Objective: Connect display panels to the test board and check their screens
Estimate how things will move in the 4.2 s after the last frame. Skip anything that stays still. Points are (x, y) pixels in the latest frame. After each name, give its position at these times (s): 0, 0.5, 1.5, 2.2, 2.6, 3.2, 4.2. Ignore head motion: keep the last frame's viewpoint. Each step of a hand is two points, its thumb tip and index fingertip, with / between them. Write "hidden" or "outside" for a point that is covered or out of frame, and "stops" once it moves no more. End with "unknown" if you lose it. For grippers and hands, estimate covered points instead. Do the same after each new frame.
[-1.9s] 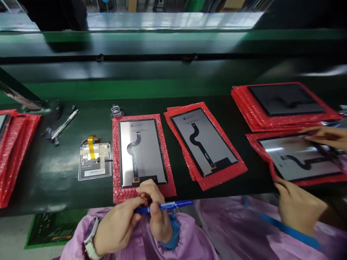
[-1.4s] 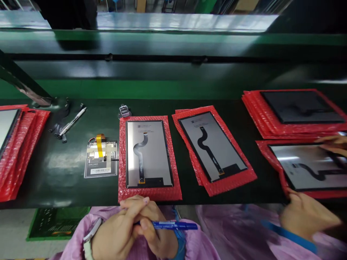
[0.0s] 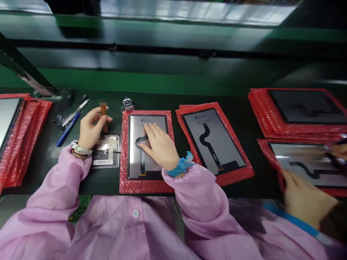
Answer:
test board with orange flex cable: (106, 149) (109, 148) (107, 156) (107, 154) stops
left hand: (109, 115)/(108, 109) (111, 117)/(113, 123) (129, 145)/(126, 148) (129, 147)/(126, 152) (130, 146)/(127, 151) (130, 146)/(127, 152) (132, 149)/(127, 152)
right hand: (140, 144)/(143, 126) (143, 135)/(143, 119) (133, 148)/(132, 152) (132, 150)/(134, 152) stops

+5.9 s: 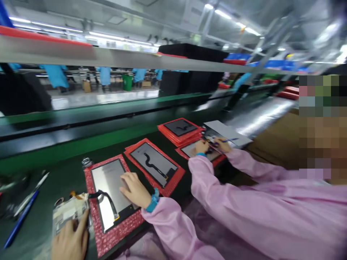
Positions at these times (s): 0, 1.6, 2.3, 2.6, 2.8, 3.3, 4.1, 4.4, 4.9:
display panel with black flex cable: (113, 194) (122, 198) (104, 203) (96, 210) (98, 212) (74, 210) (95, 192) stops
right hand: (120, 189)/(119, 179) (128, 187)/(127, 171) (100, 201)/(100, 181) (93, 204)/(93, 184) (95, 192)/(92, 180) (81, 253)/(80, 219) (105, 212)/(113, 186) (94, 232)/(98, 204) (111, 215)/(117, 189)

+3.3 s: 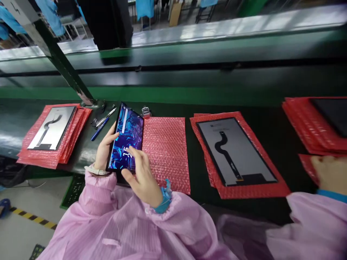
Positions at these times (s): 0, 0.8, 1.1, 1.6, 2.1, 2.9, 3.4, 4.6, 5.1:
display panel with black flex cable: (126, 139) (145, 135) (145, 135) (145, 136) (147, 131) (152, 135) (149, 133) hidden hidden
left hand: (120, 132)/(120, 118) (124, 130)/(134, 128) (125, 131)/(133, 128) (124, 133)/(132, 130) (123, 135)/(132, 133) (126, 137)/(133, 132) (123, 137)/(133, 135) unknown
right hand: (125, 169)/(129, 148) (149, 155)/(163, 139) (136, 163)/(145, 146) (153, 160)/(167, 144) (136, 167)/(142, 150) (133, 149)/(140, 120) (152, 148)/(149, 137) (180, 166)/(177, 171) (189, 190)/(182, 198)

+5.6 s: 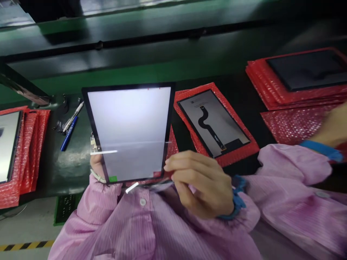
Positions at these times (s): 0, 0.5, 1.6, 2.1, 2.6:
display panel with black flex cable: (131, 134) (129, 124) (131, 125) (136, 127) (138, 136)
clear protective film: (134, 152) (129, 121) hidden hidden hidden
left hand: (100, 147)/(105, 141) (102, 137)/(113, 122) (89, 141)/(107, 123) (93, 140)/(114, 126) (114, 141)/(119, 137)
right hand: (178, 177)/(173, 187) (136, 99)/(137, 108) unknown

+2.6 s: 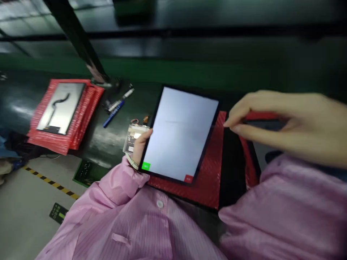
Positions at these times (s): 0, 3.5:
display panel with black flex cable: (180, 134) (159, 122)
left hand: (151, 130)/(158, 127) (145, 116)/(146, 112)

